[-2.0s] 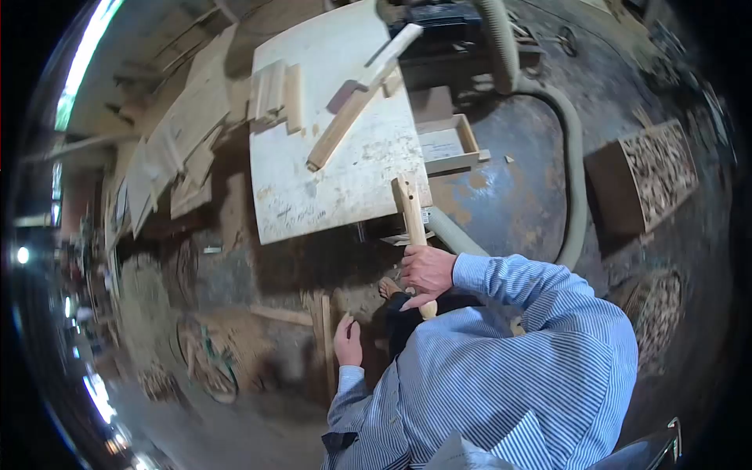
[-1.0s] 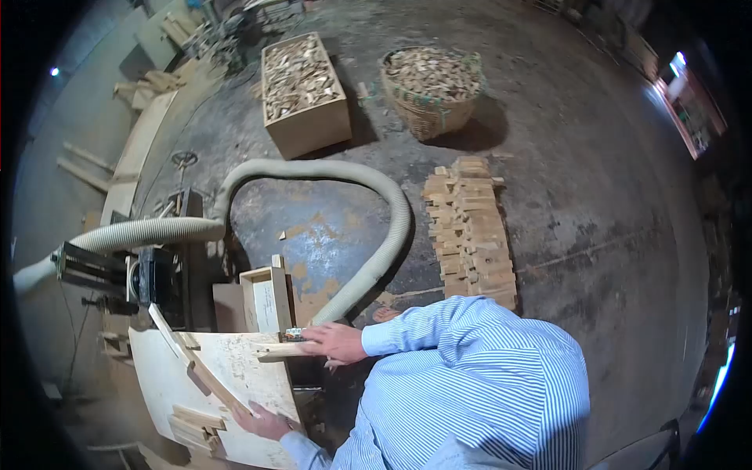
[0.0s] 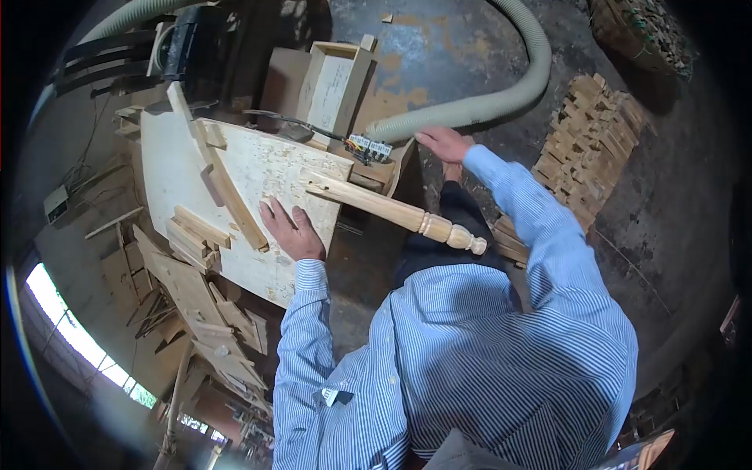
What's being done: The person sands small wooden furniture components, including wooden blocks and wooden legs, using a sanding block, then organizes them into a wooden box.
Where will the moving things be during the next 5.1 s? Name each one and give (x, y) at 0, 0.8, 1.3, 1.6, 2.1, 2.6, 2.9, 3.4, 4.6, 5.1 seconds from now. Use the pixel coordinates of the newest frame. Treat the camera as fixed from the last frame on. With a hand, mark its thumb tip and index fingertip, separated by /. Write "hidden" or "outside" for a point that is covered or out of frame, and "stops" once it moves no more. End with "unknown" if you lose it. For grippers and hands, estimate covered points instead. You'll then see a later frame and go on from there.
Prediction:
sliding plywood table with fence and turned handle: (235, 200) (235, 200) (235, 200) (235, 200) (235, 200) (235, 206) (231, 208) (238, 202) (240, 181) (242, 194)
short pale wooden block: (202, 227) (202, 227) (202, 227) (202, 227) (202, 227) (204, 210) (191, 176) (196, 142) stops
left hand: (298, 206)/(273, 198) (296, 200)/(271, 193) (296, 204)/(271, 198) (300, 209)/(271, 200) (261, 234)/(241, 233) (226, 234)/(221, 240) (206, 205)/(203, 207) (199, 171)/(195, 168) (199, 169)/(192, 167) (204, 167)/(197, 164)
right hand: (418, 136)/(417, 133) (375, 149)/(383, 142) (376, 150)/(384, 142) (376, 126)/(380, 120) (379, 223)/(384, 194) (370, 219)/(389, 206) (370, 220)/(388, 205) (374, 219)/(389, 200) (380, 204)/(397, 189) (375, 211)/(397, 197)

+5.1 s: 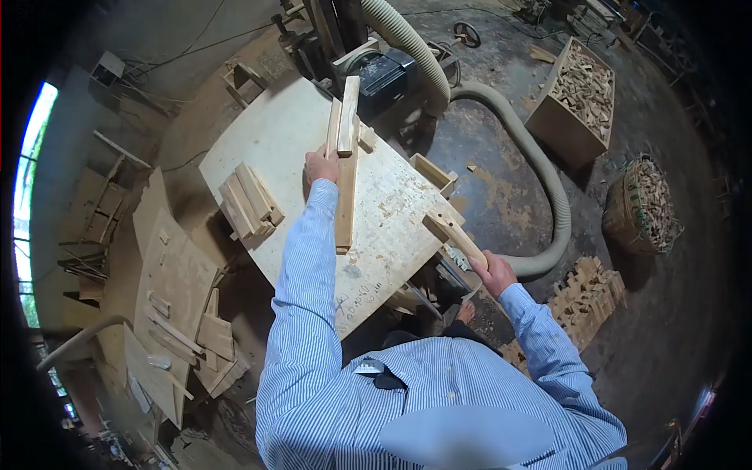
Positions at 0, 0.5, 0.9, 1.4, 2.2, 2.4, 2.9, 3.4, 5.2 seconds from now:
sliding plywood table with fence and turned handle: (335, 200) (331, 197) (333, 197) (334, 197) (333, 203) (331, 204) (331, 203) (336, 196) (360, 213)
left hand: (336, 151)/(327, 145) (327, 151)/(318, 147) (333, 149)/(326, 149) (335, 140)/(325, 137) (332, 140)/(324, 139) (334, 142)/(326, 137) (325, 151)/(319, 152) (335, 131)/(330, 131) (352, 158)/(348, 154)
right hand: (473, 260)/(482, 262) (473, 257)/(480, 260) (472, 257)/(482, 262) (469, 260)/(478, 260) (471, 258)/(478, 258) (471, 258)/(479, 259) (475, 254)/(482, 259) (472, 257)/(482, 261) (500, 290)/(501, 291)

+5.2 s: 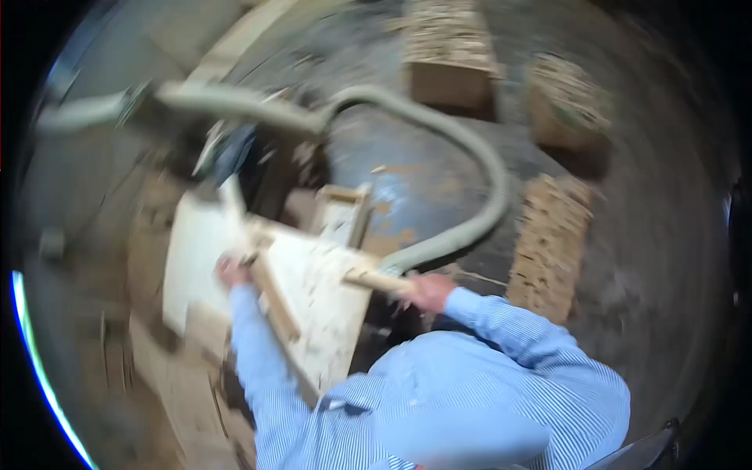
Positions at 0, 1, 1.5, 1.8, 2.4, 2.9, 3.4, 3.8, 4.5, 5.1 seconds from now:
sliding plywood table with fence and turned handle: (273, 288) (252, 283) (233, 268) (242, 277) (261, 288) (263, 285) (252, 281) (241, 272) (256, 288) (266, 301)
short pale wooden block: hidden (217, 221) (204, 217) (211, 219) (229, 233) (230, 221) (220, 218) (208, 213) (221, 223) (274, 257)
left hand: (237, 252)/(235, 249) (222, 228)/(220, 230) (210, 220)/(208, 223) (215, 223)/(213, 225) (229, 241)/(224, 241) (233, 228)/(233, 231) (223, 223)/(223, 225) (211, 214)/(211, 218) (221, 224)/(218, 225) (282, 261)/(285, 259)
right hand: (401, 296)/(411, 291) (379, 284)/(391, 277) (346, 272)/(363, 268) (354, 275)/(369, 270) (391, 284)/(403, 280) (397, 287)/(412, 284) (379, 282)/(389, 275) (351, 271)/(366, 266) (380, 283)/(397, 280) (300, 257)/(284, 250)

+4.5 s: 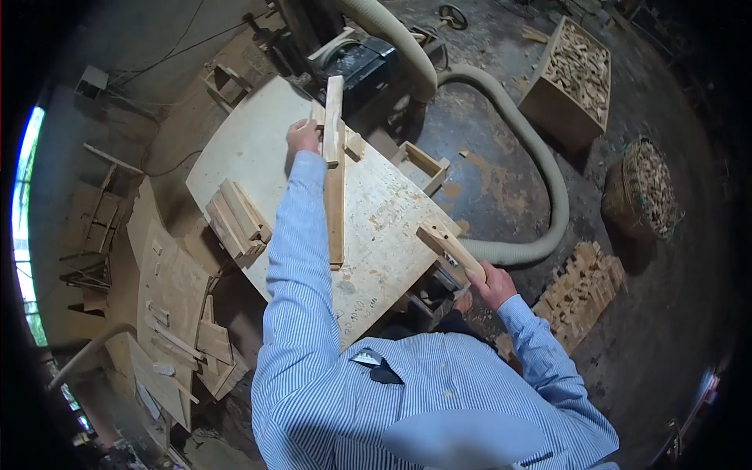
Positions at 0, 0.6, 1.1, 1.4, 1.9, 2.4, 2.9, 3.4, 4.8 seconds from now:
sliding plywood table with fence and turned handle: (327, 209) (346, 234) (346, 234) (346, 234) (346, 234) (370, 239) (378, 257) (372, 270) (363, 255)
short pale wooden block: (317, 120) (398, 196) (393, 152) (396, 169) (389, 168) (389, 168) (389, 168) (389, 168) hidden
left hand: (314, 121)/(309, 121) (396, 202)/(397, 201) (387, 199)/(369, 183) (401, 200)/(377, 177) (408, 200)/(390, 175) (401, 196)/(384, 172) (396, 191)/(380, 170) (393, 194)/(375, 174) (405, 167)/(387, 142)
right hand: (471, 273)/(480, 275) (421, 210)/(412, 195) (394, 145)/(396, 133) (393, 160)/(395, 149) (418, 168)/(424, 147) (501, 310)/(504, 292) (496, 301)/(501, 294) (491, 296)/(497, 290) (497, 302)/(502, 293)

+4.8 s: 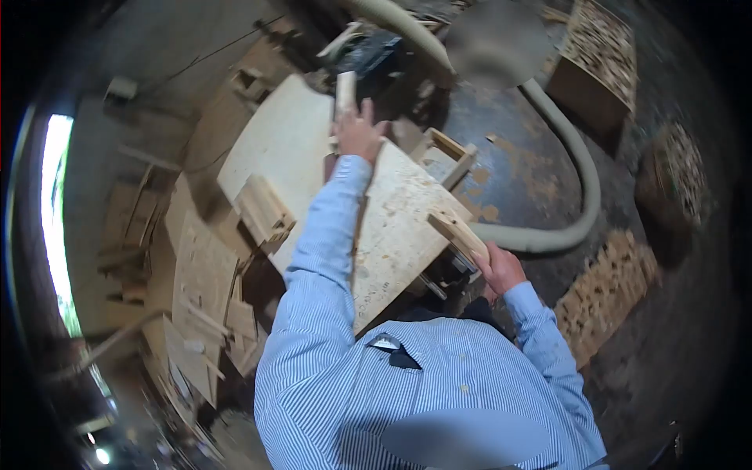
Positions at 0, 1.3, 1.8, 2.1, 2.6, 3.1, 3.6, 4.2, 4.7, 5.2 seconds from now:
sliding plywood table with fence and turned handle: (343, 202) (332, 206) (334, 207) (330, 203) (327, 211) (335, 206) (331, 206) (346, 211) (360, 208) (355, 204)
short tan wooden block: (267, 204) hidden (307, 143) (318, 137) (313, 163) (316, 157) (325, 142) (336, 132) hidden hidden
left hand: (385, 124)/(367, 103) (265, 179)/(241, 183) (321, 134)/(304, 124) (330, 128)/(313, 121) (333, 171)/(316, 166) (338, 165)/(323, 165) (332, 158)/(322, 154) (335, 150)/(330, 147) (327, 148)/(326, 143) (328, 149)/(324, 144)

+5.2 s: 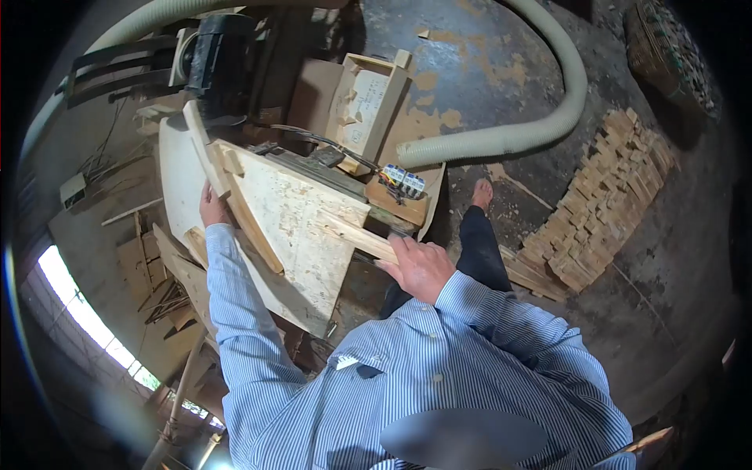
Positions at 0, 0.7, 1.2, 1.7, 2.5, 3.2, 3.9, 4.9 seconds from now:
sliding plywood table with fence and turned handle: (259, 223) (234, 231) (233, 225) (240, 237) (259, 258) (266, 220) (244, 237) (239, 234)
left hand: (214, 185)/(212, 177) (215, 179)/(211, 172) (212, 178)/(208, 171) (210, 180)/(205, 174) (222, 169)/(219, 165) (223, 175)/(222, 168) (220, 179)/(217, 172) (213, 170)/(212, 167)

